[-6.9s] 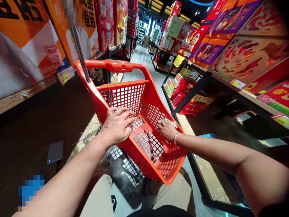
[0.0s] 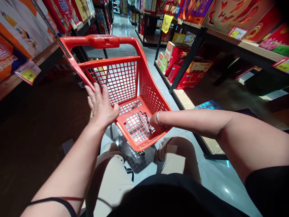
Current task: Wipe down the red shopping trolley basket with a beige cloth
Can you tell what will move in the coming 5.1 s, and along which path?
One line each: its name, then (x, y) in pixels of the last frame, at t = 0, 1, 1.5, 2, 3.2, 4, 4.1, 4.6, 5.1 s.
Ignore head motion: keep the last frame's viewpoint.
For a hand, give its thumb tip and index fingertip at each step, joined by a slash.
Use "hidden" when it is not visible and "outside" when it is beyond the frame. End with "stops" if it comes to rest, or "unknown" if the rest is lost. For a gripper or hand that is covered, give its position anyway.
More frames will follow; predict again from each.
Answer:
red shopping trolley: (127, 99) (129, 100) (133, 104) (128, 100) (128, 97) (129, 97) (129, 97) (128, 98) (128, 100)
beige cloth: hidden (153, 135) (150, 137) (151, 137) (121, 122) (120, 129) (121, 129) (116, 124) (107, 106)
left hand: (117, 105)/(104, 85) (112, 113)/(110, 91) (108, 116)/(113, 91) (111, 115)/(113, 91) (113, 110)/(107, 89) (109, 108)/(107, 91) (109, 108)/(107, 91) (108, 111)/(105, 90) (107, 112)/(104, 91)
right hand: (156, 133)/(154, 133) (157, 132)/(149, 139) (156, 136)/(150, 138) (158, 135)/(151, 138) (126, 124)/(120, 123) (122, 138)/(118, 130) (119, 134)/(118, 128) (119, 129)/(109, 119) (106, 111)/(102, 106)

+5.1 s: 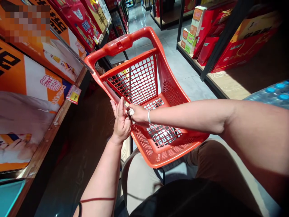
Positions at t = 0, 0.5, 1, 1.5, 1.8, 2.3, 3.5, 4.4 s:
red shopping trolley: (148, 104) (148, 105) (149, 105) (150, 107) (149, 105) (149, 108) (178, 103) (191, 141)
beige cloth: (130, 111) (129, 108) (126, 107) (129, 110) (119, 100) (123, 105) (235, 105) (172, 129)
left hand: (130, 118)/(123, 99) (131, 115)/(110, 99) (112, 94)/(93, 81) (111, 92)/(93, 82) (109, 93)/(91, 81) (108, 91)/(93, 82) (122, 97)/(112, 85) (152, 143)/(141, 136)
right hand: (130, 116)/(126, 112) (131, 113)/(126, 105) (126, 111)/(123, 106) (128, 112)/(125, 108) (119, 104)/(117, 101) (122, 107)/(117, 100) (247, 109)/(236, 110) (169, 138)/(163, 128)

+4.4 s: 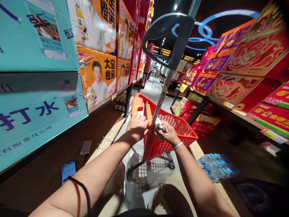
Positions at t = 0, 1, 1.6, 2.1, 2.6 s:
red shopping trolley: (165, 133) (161, 132) (160, 129) (152, 126) (154, 125)
beige cloth: (160, 127) hidden (162, 130) (154, 130) (167, 132)
left hand: (150, 129)/(147, 124) (152, 131)/(149, 122) (146, 125)/(142, 119) (137, 120)/(134, 115) (138, 115)/(135, 112)

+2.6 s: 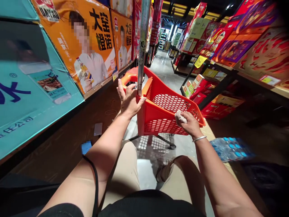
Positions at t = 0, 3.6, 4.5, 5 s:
red shopping trolley: (165, 110) (170, 110) stops
beige cloth: (180, 118) (141, 100) (142, 122) (140, 128)
left hand: (145, 98)/(141, 94) (136, 141)/(138, 131) (140, 97)/(138, 99) (141, 97)/(140, 99)
right hand: (177, 120)/(177, 116) (142, 106)/(139, 94) (143, 126)/(139, 126) (140, 132)/(138, 131)

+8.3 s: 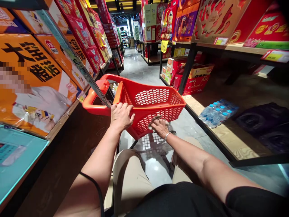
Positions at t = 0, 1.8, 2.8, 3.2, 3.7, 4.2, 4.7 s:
red shopping trolley: (144, 107) (137, 107) (136, 106) (136, 105) (136, 106) (135, 106) (133, 106)
beige cloth: (155, 121) (174, 104) (158, 123) (155, 125) (167, 116) (156, 104) (167, 107)
left hand: (134, 114)/(133, 108) (145, 111)/(141, 107) (148, 112)/(146, 106) (147, 111)/(147, 106) (147, 112)/(146, 106) (144, 112)/(145, 108) (142, 110)/(142, 109)
right hand: (155, 126)/(150, 126) (173, 106)/(171, 104) (161, 124)/(156, 122) (158, 127)/(153, 126) (171, 120)/(166, 114) (156, 105)/(156, 101) (165, 111)/(165, 108)

